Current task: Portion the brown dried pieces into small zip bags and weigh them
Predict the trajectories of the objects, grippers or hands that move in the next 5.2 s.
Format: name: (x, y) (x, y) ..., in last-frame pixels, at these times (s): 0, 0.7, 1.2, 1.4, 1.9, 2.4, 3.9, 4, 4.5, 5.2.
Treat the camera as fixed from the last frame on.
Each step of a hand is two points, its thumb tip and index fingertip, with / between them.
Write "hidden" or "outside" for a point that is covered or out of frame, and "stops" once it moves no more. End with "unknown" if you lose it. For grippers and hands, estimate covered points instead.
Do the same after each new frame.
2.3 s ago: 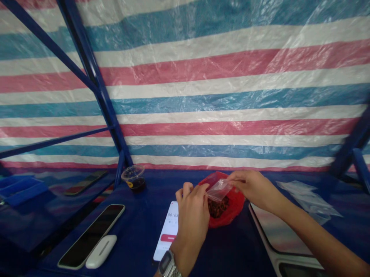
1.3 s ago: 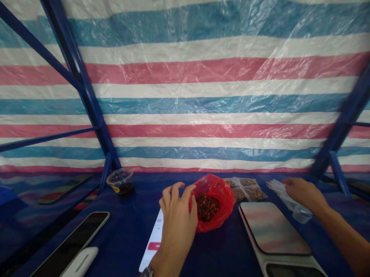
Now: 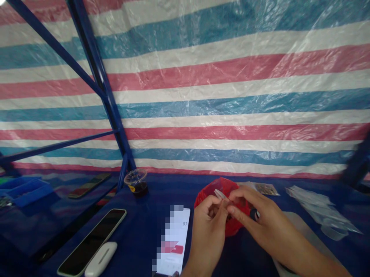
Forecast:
small clear zip bag: (225, 199) (229, 205) (224, 197) (225, 196) (224, 191) (221, 188) (226, 199) (228, 200) (264, 184) (296, 192)
left hand: (232, 197)/(231, 211) (234, 202)/(231, 215) (222, 196)/(223, 210) (220, 194)/(223, 208) (213, 219)/(211, 219) (210, 209)/(218, 209) (219, 199)/(221, 202) (219, 200)/(221, 203) (214, 199)/(215, 193) (211, 199)/(216, 199)
right hand: (229, 204)/(229, 205) (229, 206)/(234, 218) (232, 195)/(233, 200) (228, 191)/(224, 198) (228, 192)/(230, 186) (224, 189)/(224, 187) (238, 191)/(235, 194) (240, 188)/(237, 194) (276, 175)/(279, 172) (291, 184)/(284, 183)

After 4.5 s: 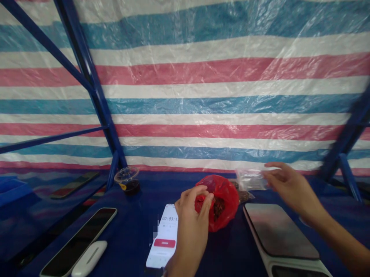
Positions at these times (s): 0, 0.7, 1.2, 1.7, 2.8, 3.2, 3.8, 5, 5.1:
small clear zip bag: (251, 180) (280, 187) hidden hidden hidden hidden hidden hidden hidden
small clear zip bag: (254, 184) (254, 184) (253, 173) (226, 204) (225, 199) (219, 192) (218, 182) (212, 191) (215, 191)
left hand: (205, 195)/(206, 190) (202, 195)/(207, 195) (205, 197)/(211, 197) (218, 197)/(221, 204) (220, 206)/(220, 212) (214, 196)/(217, 203) (203, 208)/(206, 207) (200, 211)/(213, 193) (199, 211)/(211, 191)
right hand: (262, 171)/(265, 169) (275, 180)/(270, 180) (249, 178)/(247, 174) (229, 206)/(221, 196) (228, 196)/(231, 202) (225, 187)/(218, 184) (215, 180)/(223, 177) (215, 189)/(215, 175) (215, 189)/(216, 175)

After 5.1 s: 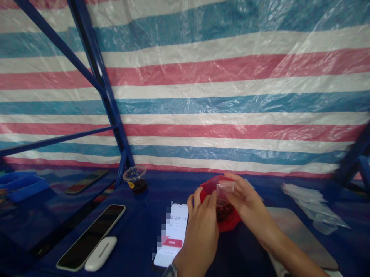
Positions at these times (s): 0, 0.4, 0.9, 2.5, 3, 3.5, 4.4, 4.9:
small clear zip bag: (225, 192) (225, 194) (225, 198) (296, 191) (292, 191) (269, 180) (264, 174) (218, 198)
left hand: (206, 211)/(219, 192) (209, 203)/(219, 191) (212, 200)/(219, 197) (199, 197)/(209, 198) (199, 198)/(210, 199) (203, 198)/(213, 199) (202, 198)/(212, 199) (211, 201)/(215, 199)
right hand: (223, 190)/(224, 175) (224, 191)/(225, 180) (230, 188)/(228, 186) (314, 188)/(302, 184) (305, 187)/(299, 186) (273, 168)/(268, 168) (258, 167)/(256, 168) (216, 193)/(201, 191)

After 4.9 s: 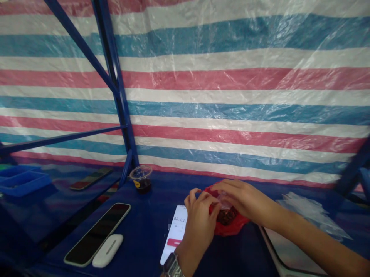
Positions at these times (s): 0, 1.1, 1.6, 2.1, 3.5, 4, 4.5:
red plastic bag of brown dried pieces: (227, 211) (228, 209) (227, 207) (226, 208) (224, 200) (227, 196) (227, 196)
small clear zip bag: (225, 200) (233, 193) (236, 191) (227, 191) (242, 183) (269, 192) (294, 199)
left hand: (217, 203)/(221, 202) (208, 207)/(207, 189) (201, 204)/(214, 197) (209, 212)/(212, 202) (195, 202)/(200, 183) (203, 200)/(207, 182) (202, 200)/(206, 185)
right hand: (224, 196)/(209, 193) (233, 195)/(221, 184) (234, 189)/(225, 184) (227, 187)/(220, 188) (244, 179)/(235, 177) unknown

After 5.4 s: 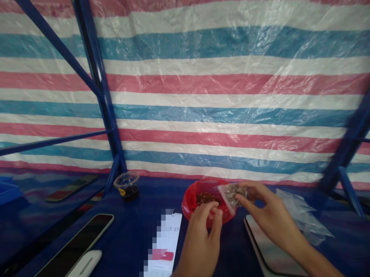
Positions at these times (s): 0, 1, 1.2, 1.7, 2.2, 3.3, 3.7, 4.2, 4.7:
small clear zip bag: (233, 195) (224, 213) (225, 214) (221, 203) (216, 182) (206, 188) stops
left hand: (217, 208)/(221, 205) (228, 209)/(223, 224) (228, 210)/(228, 223) (213, 199)/(213, 210) (196, 201)/(203, 202) (191, 204)/(197, 193) (191, 204)/(194, 191) (195, 205)/(200, 192) (196, 205)/(202, 192)
right hand: (239, 192)/(238, 185) (223, 212)/(223, 227) (226, 209)/(231, 223) (231, 199)/(223, 204) (218, 179)/(217, 175) (211, 181)/(209, 183) (210, 181)/(209, 183) (210, 180)/(208, 180) (209, 179)/(207, 179)

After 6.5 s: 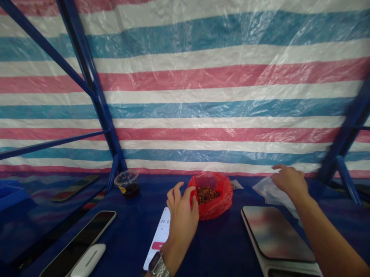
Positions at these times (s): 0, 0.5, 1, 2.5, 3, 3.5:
small clear zip bag: (236, 185) (235, 185) hidden (222, 193) (228, 193) (231, 191)
left hand: (189, 197)/(194, 189) (187, 198)/(194, 189) (194, 199)/(203, 191) (228, 203)/(227, 199) (222, 205)/(231, 199) (225, 204)/(227, 190)
right hand: (272, 176)/(268, 170) (229, 187)/(231, 183) unknown

